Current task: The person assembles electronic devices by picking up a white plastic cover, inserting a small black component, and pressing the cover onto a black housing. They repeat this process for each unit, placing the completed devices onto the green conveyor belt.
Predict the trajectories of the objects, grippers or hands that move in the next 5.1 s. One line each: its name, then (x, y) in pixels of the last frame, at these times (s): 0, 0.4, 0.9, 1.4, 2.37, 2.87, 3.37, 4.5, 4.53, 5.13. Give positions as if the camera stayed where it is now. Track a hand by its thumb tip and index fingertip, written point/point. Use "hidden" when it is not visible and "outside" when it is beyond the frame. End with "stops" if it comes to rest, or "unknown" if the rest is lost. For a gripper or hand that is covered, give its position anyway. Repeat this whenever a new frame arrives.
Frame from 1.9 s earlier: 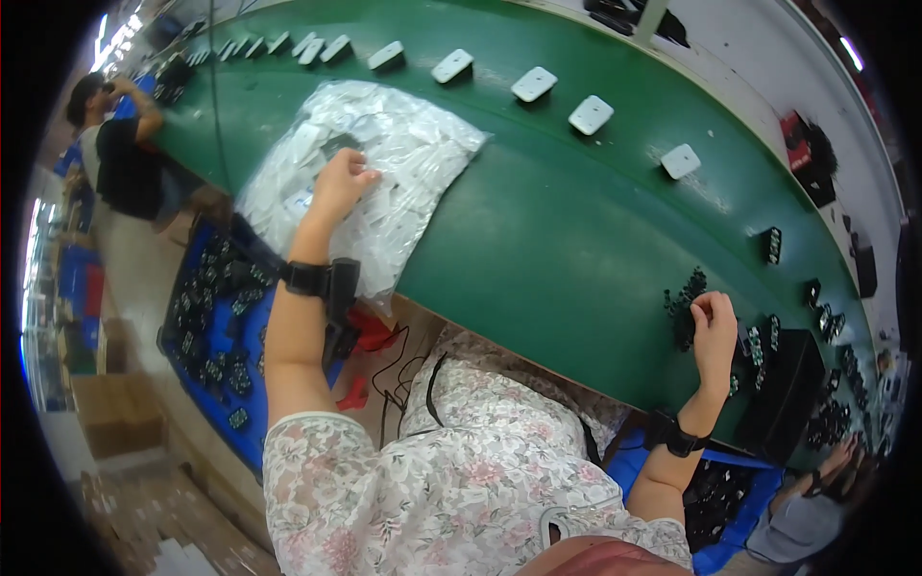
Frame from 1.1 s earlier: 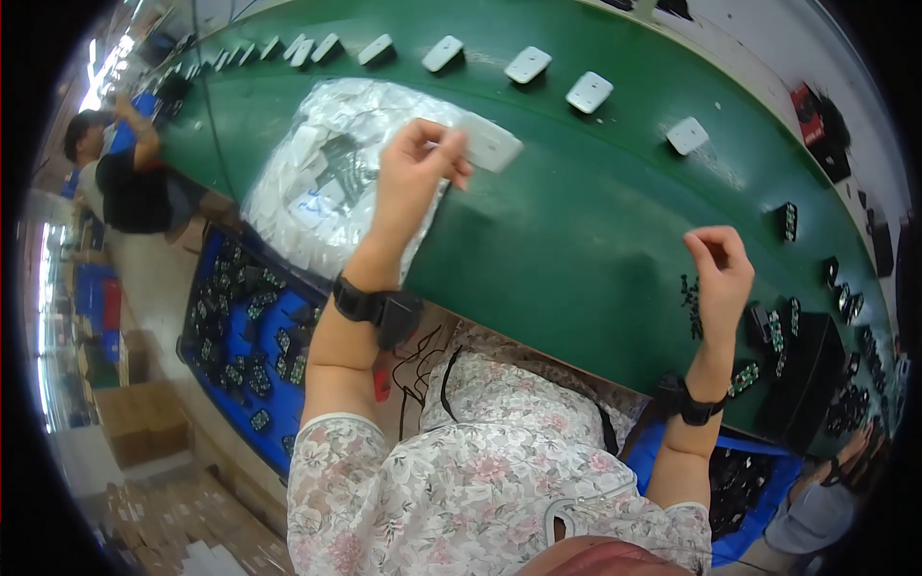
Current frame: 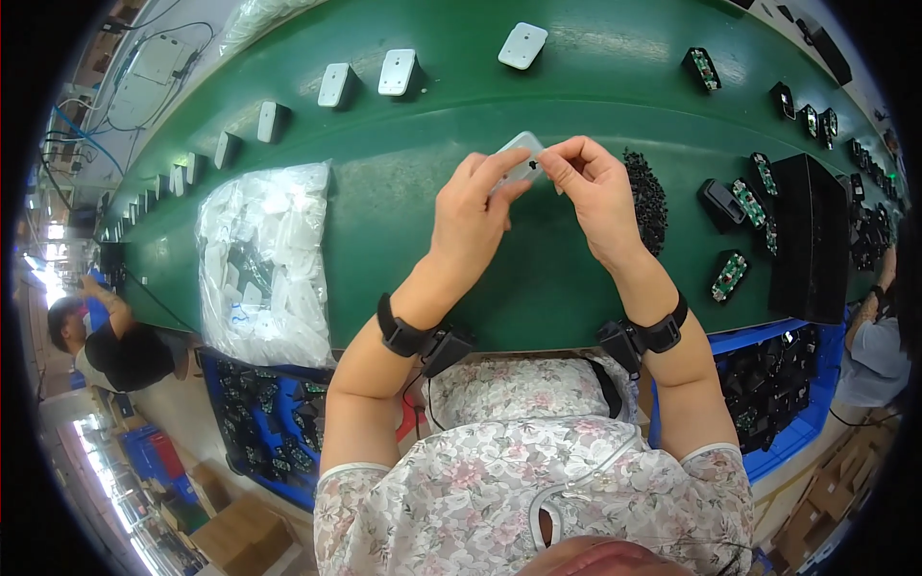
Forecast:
white plastic cover: (517, 161) (524, 156) (512, 163) (526, 166) (473, 170) (464, 186) (477, 177) hidden hidden (472, 196)
black housing with white cover: (399, 73) (399, 73) (399, 73) (399, 73) (399, 73) (387, 88) (535, 148) (470, 203) (469, 204) (513, 151)
small black component: (533, 164) (530, 176) (519, 174) (520, 180) (465, 164) (461, 179) hidden hidden hidden (476, 192)
left hand: (519, 187)/(521, 164) (524, 181)/(526, 179) (511, 184)/(499, 148) (518, 188)/(523, 153) (446, 148)/(448, 149) (424, 143)/(414, 146) (509, 199)/(461, 160) (434, 212)/(461, 179) (432, 214)/(460, 181) (477, 211)/(460, 157)
right hand: (545, 154)/(544, 161) (537, 166)/(538, 173) (536, 177)/(539, 174) (533, 181)/(543, 178) (521, 126)/(520, 111) (413, 74)/(374, 73) (535, 119)/(559, 137) (502, 197)/(475, 175) (502, 199)/(474, 176) (537, 153)/(535, 120)

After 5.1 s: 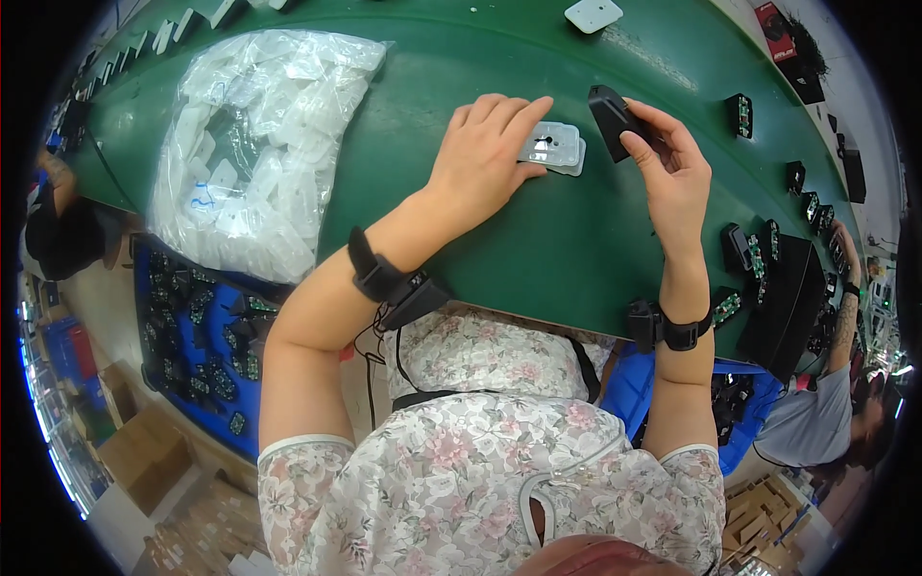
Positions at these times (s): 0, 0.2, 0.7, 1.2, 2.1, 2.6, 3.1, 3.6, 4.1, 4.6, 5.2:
white plastic cover: (550, 144) (559, 144) (492, 101) (475, 99) (475, 99) (475, 99) (475, 99) (459, 105) (542, 145) (538, 177) (645, 138)
black housing with white cover: (615, 122) (620, 133) (566, 141) (549, 143) (589, 146) (580, 144) outside outside stops
small black component: (549, 141) (551, 140) (513, 121) (472, 103) (472, 103) (472, 103) (472, 103) hidden hidden hidden hidden
left hand: (531, 160)/(548, 101) (542, 162)/(563, 106) (482, 118)/(497, 66) (492, 150)/(544, 125) (564, 126)/(554, 112) (547, 123)/(531, 116) outside (473, 43)/(466, 35) (528, 140)/(541, 96) (538, 163)/(530, 125) (611, 118)/(620, 105)
right hand: (626, 134)/(633, 104) (629, 145)/(637, 116) (581, 154)/(578, 122) (565, 162)/(556, 133) (588, 122)/(568, 94) (588, 115)/(564, 99) (576, 135)/(574, 121) (466, 110)/(470, 100) (577, 134)/(587, 131) (668, 184)/(681, 174) (683, 155)/(678, 150)

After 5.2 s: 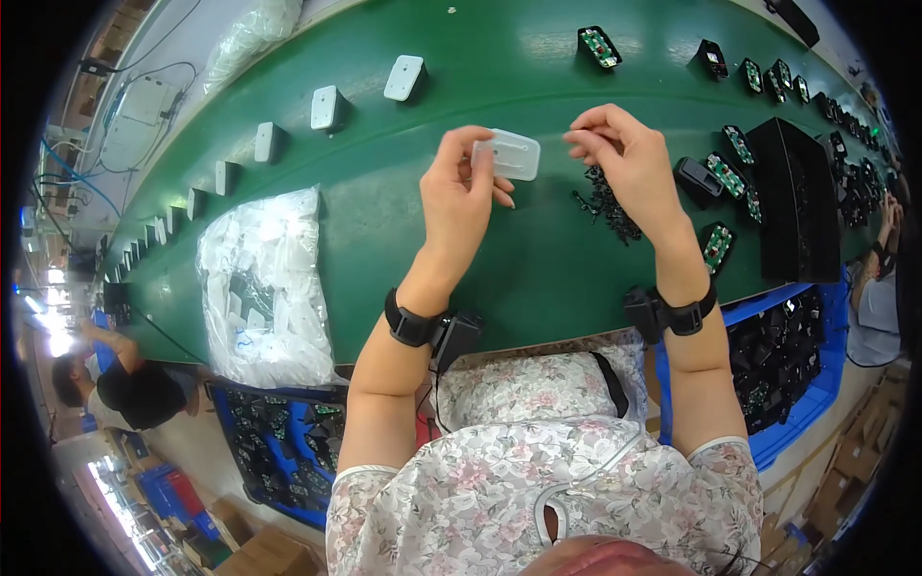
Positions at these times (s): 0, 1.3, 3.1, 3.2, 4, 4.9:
white plastic cover: (506, 154) (516, 153) (493, 174) (492, 176) hidden hidden
black housing with circuit board: (598, 48) (598, 48) (574, 43) (563, 43) (511, 168) (521, 167)
small black component: hidden (520, 171) (496, 170) (494, 172) hidden hidden
left hand: (488, 151)/(490, 134) (511, 181)/(513, 162) (498, 196)/(476, 156) (501, 199)/(482, 158) (474, 177)/(495, 148) (494, 194)/(501, 150)
right hand: (575, 135)/(572, 133) (534, 173)/(540, 172) (564, 49)/(583, 32) (558, 47)/(574, 33) (537, 174)/(522, 141) (542, 160)/(516, 134)

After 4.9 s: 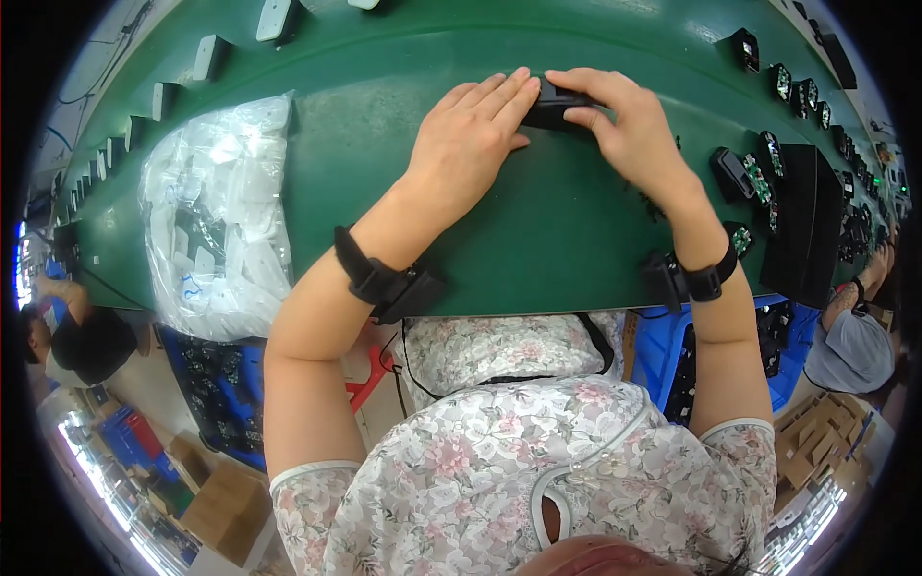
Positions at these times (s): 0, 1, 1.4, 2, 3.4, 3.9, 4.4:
clear plastic bag of white covers: (219, 219) (219, 219) (219, 219) (219, 219) (219, 219) (242, 218) (218, 234)
black housing with circuit board: (556, 105) outside stops
black housing with circuit board: (743, 50) (728, 35) (792, 169) hidden hidden hidden hidden
left hand: (514, 128)/(536, 80) outside (523, 132)/(514, 89) (282, 129)/(270, 132) (177, 242)/(156, 254) (152, 249)/(155, 256) (188, 280)/(182, 294)
right hand: (579, 103)/(558, 66) (717, 28)/(741, 24) (800, 187)/(821, 143) (695, 368)/(716, 355) (447, 144)/(449, 104) (215, 93)/(225, 83) (188, 44)/(202, 30)

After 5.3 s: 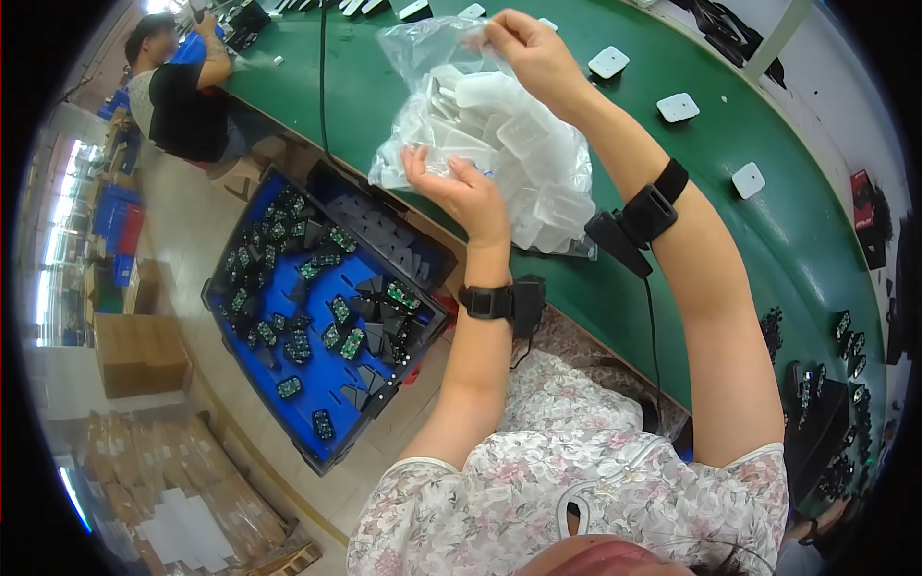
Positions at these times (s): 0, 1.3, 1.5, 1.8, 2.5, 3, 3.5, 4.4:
white plastic cover: hidden (647, 291) (695, 272) (743, 241) (733, 273) (743, 284) (744, 288) (749, 294)
left hand: (447, 160)/(411, 152) (641, 290)/(640, 281) (692, 268)/(687, 264) (738, 234)/(734, 230) (729, 270)/(730, 257) (731, 281)/(741, 275) (734, 296)/(744, 289) (735, 298)/(742, 279)
right hand: (481, 28)/(477, 33) (654, 312)/(661, 288) (731, 318)/(740, 300) (764, 308)/(770, 301) (766, 306)/(772, 295) (760, 303)/(760, 286) (761, 304)/(758, 299) (750, 305)/(752, 308)

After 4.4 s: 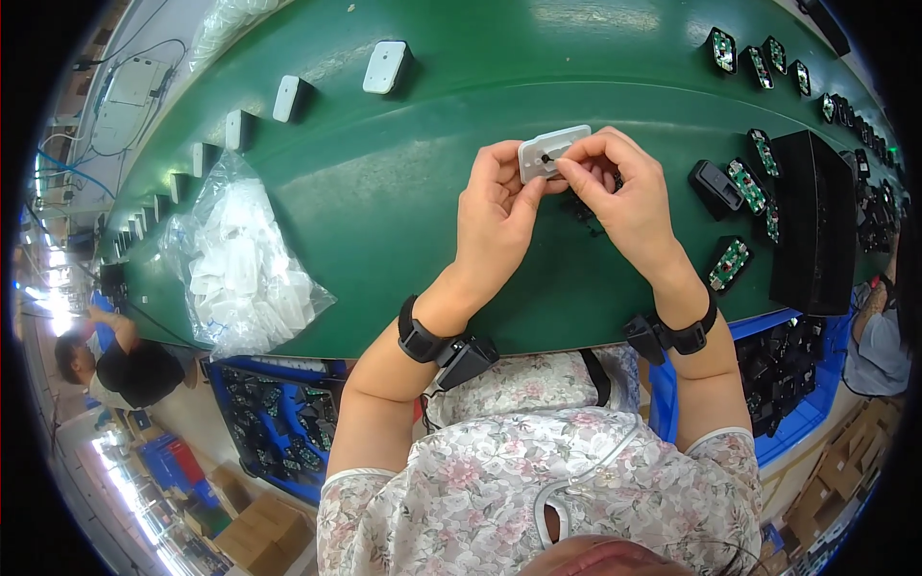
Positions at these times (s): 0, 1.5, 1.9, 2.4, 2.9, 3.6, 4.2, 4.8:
white plastic cover: (385, 66) (385, 66) (385, 66) (385, 66) (385, 66) (385, 66) (324, 102) (490, 168)
black housing with circuit board: (395, 72) (395, 72) (395, 72) hidden hidden hidden (353, 94) (489, 163)
black housing with circuit board: (715, 189) (710, 178) (555, 122) (456, 173) (457, 175) (469, 54) (448, 63) (448, 63)
white plastic cover: (555, 153) (444, 161) (467, 151) hidden hidden (466, 42) (444, 54) (444, 54)
small black component: (547, 158) (437, 152) (466, 146) hidden hidden hidden hidden hidden
left hand: (540, 173)/(532, 145) (429, 130)/(419, 124) (464, 169)/(436, 132) (427, 185)/(445, 147) (430, 199)/(448, 158) (464, 53)/(458, 68) (370, 71)/(311, 74) (522, 185)/(493, 135)
right hand: (565, 164)/(573, 163) (715, 198)/(728, 167) (583, 131)/(574, 85) (491, 162)/(464, 136) (490, 170)/(460, 150) (535, 94)/(522, 79) (626, 185)/(612, 169) (513, 162)/(510, 113)

